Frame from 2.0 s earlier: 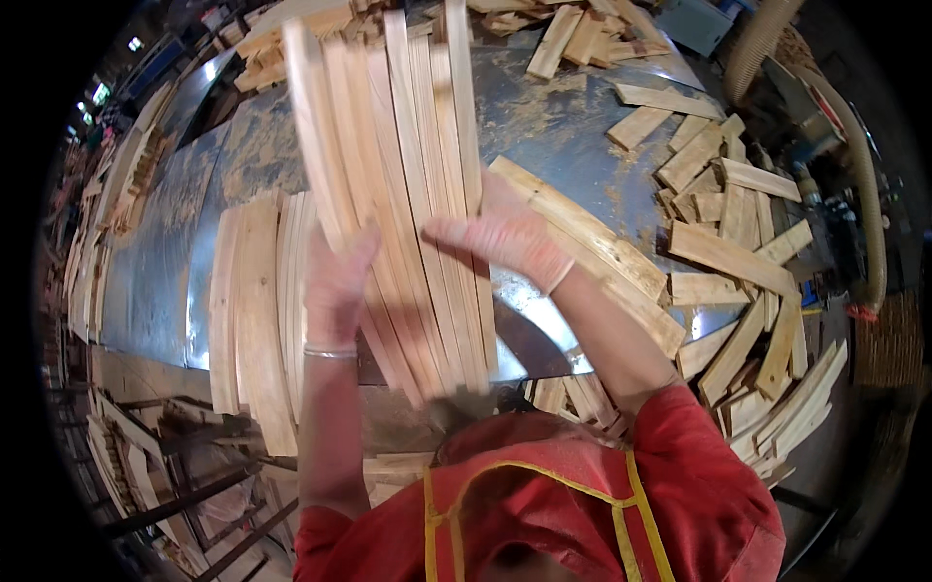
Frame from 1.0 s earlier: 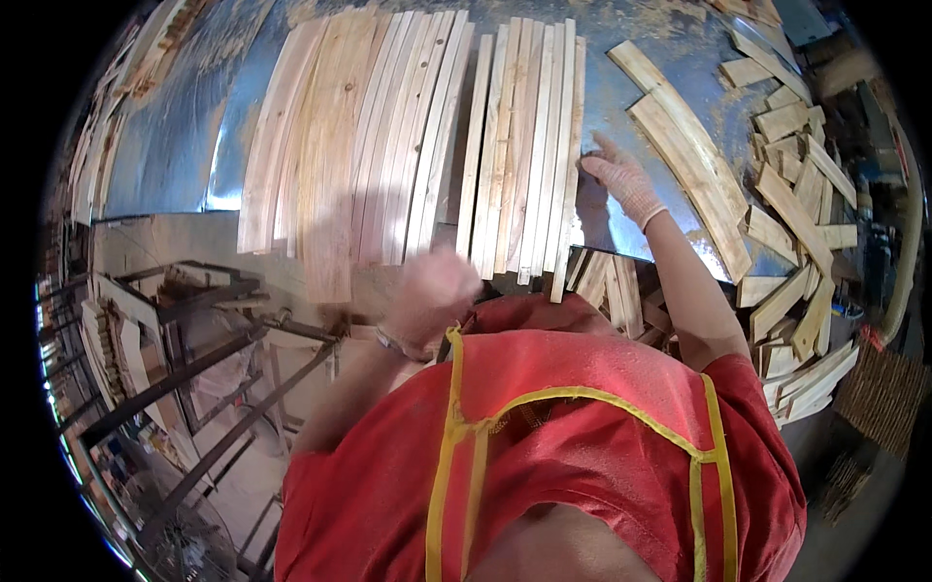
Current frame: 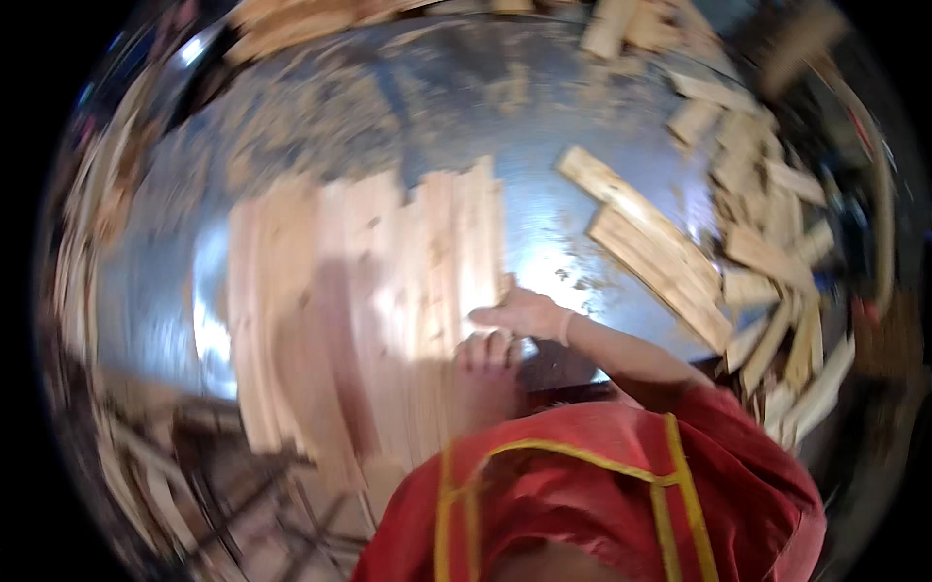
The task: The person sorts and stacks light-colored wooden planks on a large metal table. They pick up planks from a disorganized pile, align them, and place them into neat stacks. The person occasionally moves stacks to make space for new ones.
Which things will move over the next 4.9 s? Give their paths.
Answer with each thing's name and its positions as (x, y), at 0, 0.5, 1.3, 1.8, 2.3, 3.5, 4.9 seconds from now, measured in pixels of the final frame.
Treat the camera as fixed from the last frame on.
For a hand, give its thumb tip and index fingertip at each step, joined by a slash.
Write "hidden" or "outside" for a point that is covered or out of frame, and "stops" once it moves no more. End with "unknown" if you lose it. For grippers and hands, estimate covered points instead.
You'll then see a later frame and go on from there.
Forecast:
bundle of pale planks: (459, 276) (286, 263) hidden hidden hidden hidden hidden
long tan plank: (767, 262) (767, 262) (757, 265) (734, 263) (729, 243) (692, 249) (362, 310)
pale wooden plank: (795, 180) (795, 180) (795, 180) (795, 180) (793, 182) (716, 138) hidden
left hand: (515, 369)/(513, 340) (374, 342)/(366, 312) (701, 243)/(718, 219) (749, 178)/(754, 154) (755, 179)/(753, 165) (689, 163)/(680, 161) (336, 408)/(307, 384)
right hand: (475, 320)/(503, 281) (307, 320)/(312, 300) (772, 277)/(775, 280) (797, 273)/(800, 286) (784, 242)/(778, 252) (749, 203)/(749, 204) (355, 352)/(362, 328)

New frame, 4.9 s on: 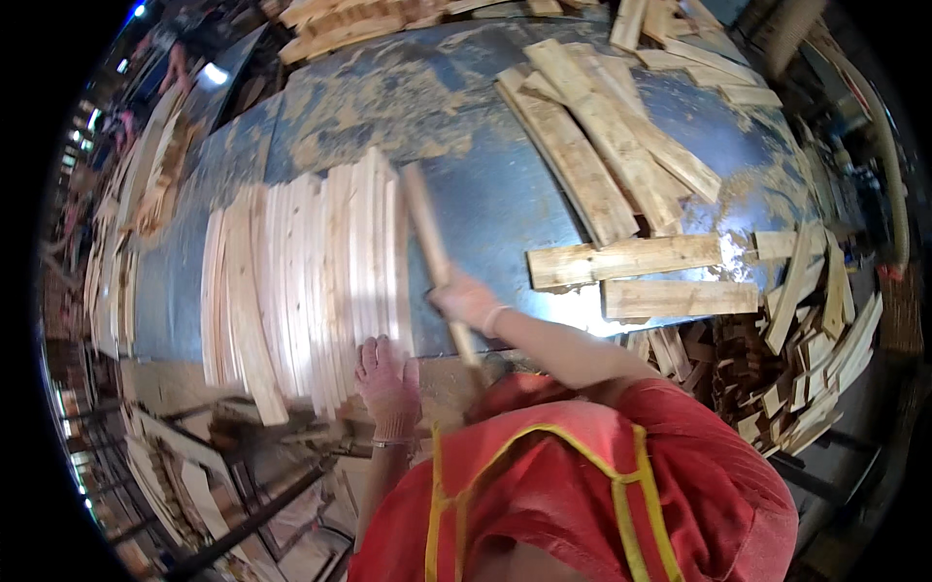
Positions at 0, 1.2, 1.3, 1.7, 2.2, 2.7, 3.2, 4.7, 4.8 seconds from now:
pale wooden plank: hidden (467, 207) (430, 219) (411, 260) (396, 249) hidden hidden hidden hidden
pale yellowish plank: (633, 134) (604, 122) (613, 122) (613, 122) (613, 122) (580, 186) (474, 237) hidden hidden
light tan plank: (571, 157) (571, 157) (571, 157) (519, 174) (433, 253) (433, 253) (433, 253) hidden hidden
brownish wooden plank: hidden (591, 128) (591, 128) (591, 128) (591, 128) (594, 115) (537, 206) hidden hidden
pale wooden plank: hidden (617, 108) (617, 108) (617, 108) (617, 108) (617, 108) (617, 108) (624, 140) (605, 181)
left hand: (411, 363)/(380, 341) (493, 324)/(483, 306) (451, 342)/(427, 316) (426, 358)/(389, 334) (421, 336)/(393, 306) (569, 256)/(580, 249) (505, 305)/(496, 291) (476, 323)/(458, 299) (452, 346)/(426, 323)
right hand: (433, 303)/(438, 285) (612, 143)/(618, 111) (584, 179)/(591, 139) (557, 272)/(565, 221) (539, 205)/(527, 184) (592, 138)/(592, 130) (548, 261)/(550, 222) (612, 175)/(629, 152) (591, 199)/(604, 172)

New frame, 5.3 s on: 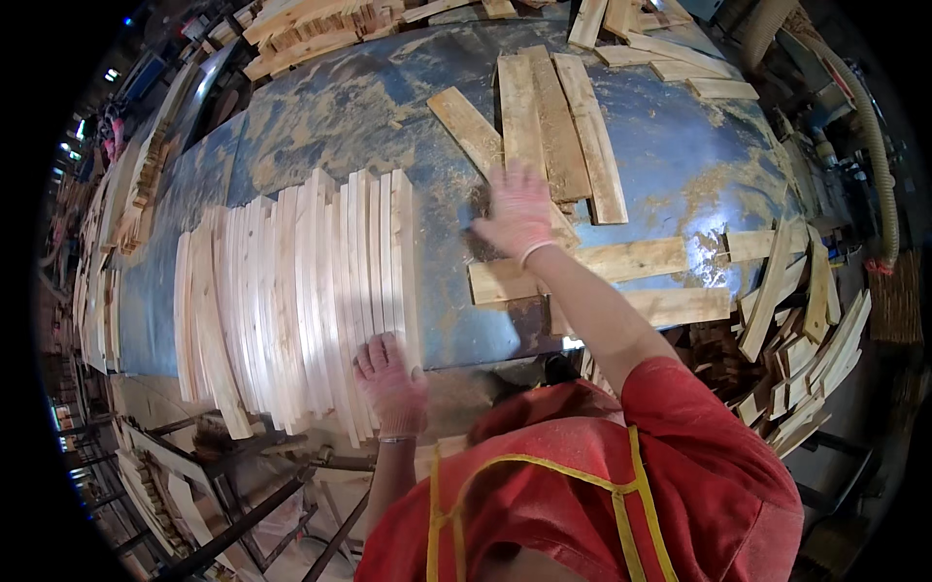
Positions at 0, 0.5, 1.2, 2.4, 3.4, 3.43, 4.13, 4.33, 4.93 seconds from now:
light tan plank: (645, 307) (645, 307) (645, 307) (645, 307) (636, 309) (636, 307) (706, 235) (682, 242) (463, 250)
orange-brown grained plank: (521, 145) (517, 192) (347, 287) hidden hidden hidden hidden hidden hidden
dusty tan plank: (491, 157) (528, 187) (405, 282) hidden hidden hidden hidden hidden hidden
dusty tan plank: (559, 124) (559, 124) (559, 124) (565, 104) hidden hidden hidden hidden hidden
pale knotty plank: (591, 134) (591, 134) (591, 134) (584, 139) (429, 266) (429, 266) (429, 266) (429, 266) hidden
dusty brown plank: hidden hidden (561, 166) (561, 166) (561, 166) (561, 166) (574, 216) (575, 230) hidden
left hand: (417, 369)/(386, 336) (501, 285)/(504, 266) (394, 364)/(391, 330) (550, 177)/(544, 179) (482, 347)/(462, 309) (494, 339)/(478, 300) (531, 305)/(522, 253) (526, 320)/(506, 272) (484, 362)/(453, 321)
right hand: (482, 224)/(496, 180) (549, 261)/(559, 216) (438, 401)/(434, 365) (575, 170)/(575, 159) (624, 317)/(621, 278) (634, 321)/(631, 286) (701, 239)/(705, 218) (680, 223)/(674, 219) (453, 292)/(462, 281)

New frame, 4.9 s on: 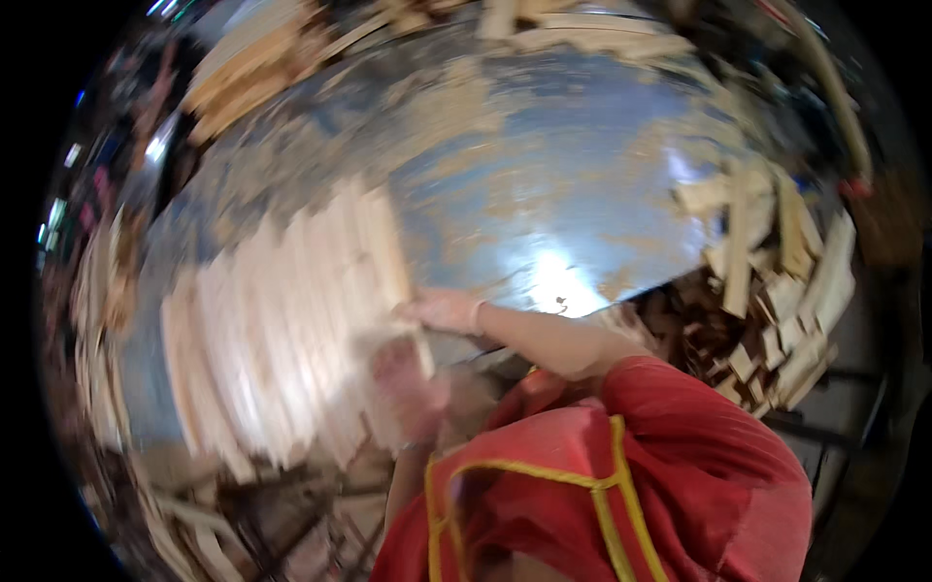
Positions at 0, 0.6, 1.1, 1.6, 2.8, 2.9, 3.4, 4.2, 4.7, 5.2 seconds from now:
tan streaked plank: (738, 240) (724, 216) (549, 70) hidden hidden hidden hidden hidden hidden hidden
light tan plank: hidden (535, 34) (535, 34) (538, 33) (500, 109) (489, 107) (430, 123) (410, 131) hidden hidden
pale wooden plank: hidden (587, 18) (587, 18) (587, 18) (592, 172) (590, 182) (545, 160) hidden hidden hidden
pinkish tan plank: hidden (661, 117) (661, 117) (661, 117) (661, 117) (661, 117) (661, 117) (661, 117) (654, 109) (640, 111)
left hand: (445, 370)/(406, 337) (555, 295)/(548, 248) (579, 139)/(574, 135) (516, 51)/(503, 36) (466, 176)/(450, 136) (463, 172)/(442, 135) (447, 203)/(423, 183) (409, 218)/(402, 214) (566, 152)/(549, 128) (651, 178)/(637, 159)
right hand: (396, 311)/(410, 297) (718, 229)/(738, 230) (684, 173)/(696, 168) (658, 122)/(676, 115) (636, 160)/(621, 127) (640, 175)/(623, 143) (575, 187)/(575, 180) (596, 168)/(601, 166) (643, 143)/(637, 129) (666, 92)/(680, 92)

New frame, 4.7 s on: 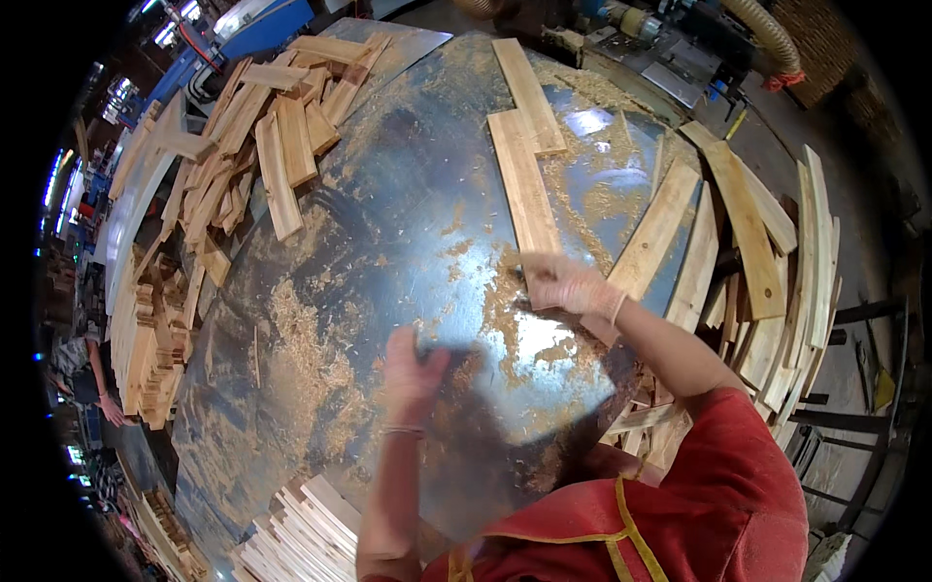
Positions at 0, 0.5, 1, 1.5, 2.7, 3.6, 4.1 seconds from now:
pinkish tan plank: (526, 201) (515, 193) (474, 256) (465, 306) hidden hidden hidden
pale yellowish plank: (529, 95) (530, 87) (517, 196) (500, 340) hidden hidden hidden
knotty pale plank: (648, 244) (648, 244) (648, 244) (652, 264) (380, 493) hidden hidden
pale wooden plank: (695, 262) (695, 262) (695, 262) (695, 262) (695, 262) (503, 406) (413, 525)
left hand: (441, 352)/(411, 326) (560, 297)/(535, 274) (456, 336)/(476, 323) (501, 400)/(508, 367) (438, 566)/(407, 557) (448, 562)/(418, 551) outside
right hand: (524, 292)/(513, 258) (539, 137)/(556, 121) (540, 257)/(529, 247) (638, 249)/(668, 226) (422, 533)/(437, 522) (537, 477)/(529, 417) (437, 544)/(427, 516)

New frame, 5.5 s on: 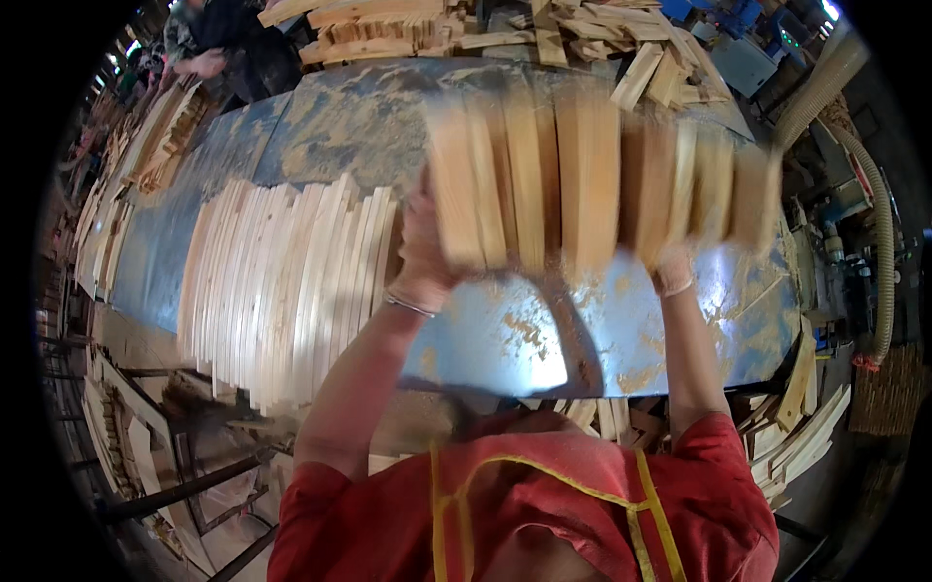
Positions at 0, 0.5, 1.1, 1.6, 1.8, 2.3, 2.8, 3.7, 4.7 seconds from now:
bundle of pale planks: (597, 182) (526, 273) stops
bundle of pale planks: (338, 291) (338, 291) (369, 294) (385, 307) (382, 296) (351, 128) (362, 316) (326, 316) (319, 305)
left hand: (496, 202)/(453, 150) (427, 350)/(427, 316) (319, 419)/(329, 426) (330, 296)/(327, 301) (321, 283)/(320, 282) (242, 244)/(226, 206) (292, 348)/(296, 333) (314, 352)/(286, 317) (339, 346)/(327, 342)
right hand: (620, 214)/(630, 179) (590, 296)/(596, 265) (397, 271)/(420, 269) (402, 256)/(427, 260) (404, 248)/(422, 252) (383, 208)/(420, 156) (395, 353)/(396, 301) (347, 317)/(348, 305) (365, 289)/(367, 295)

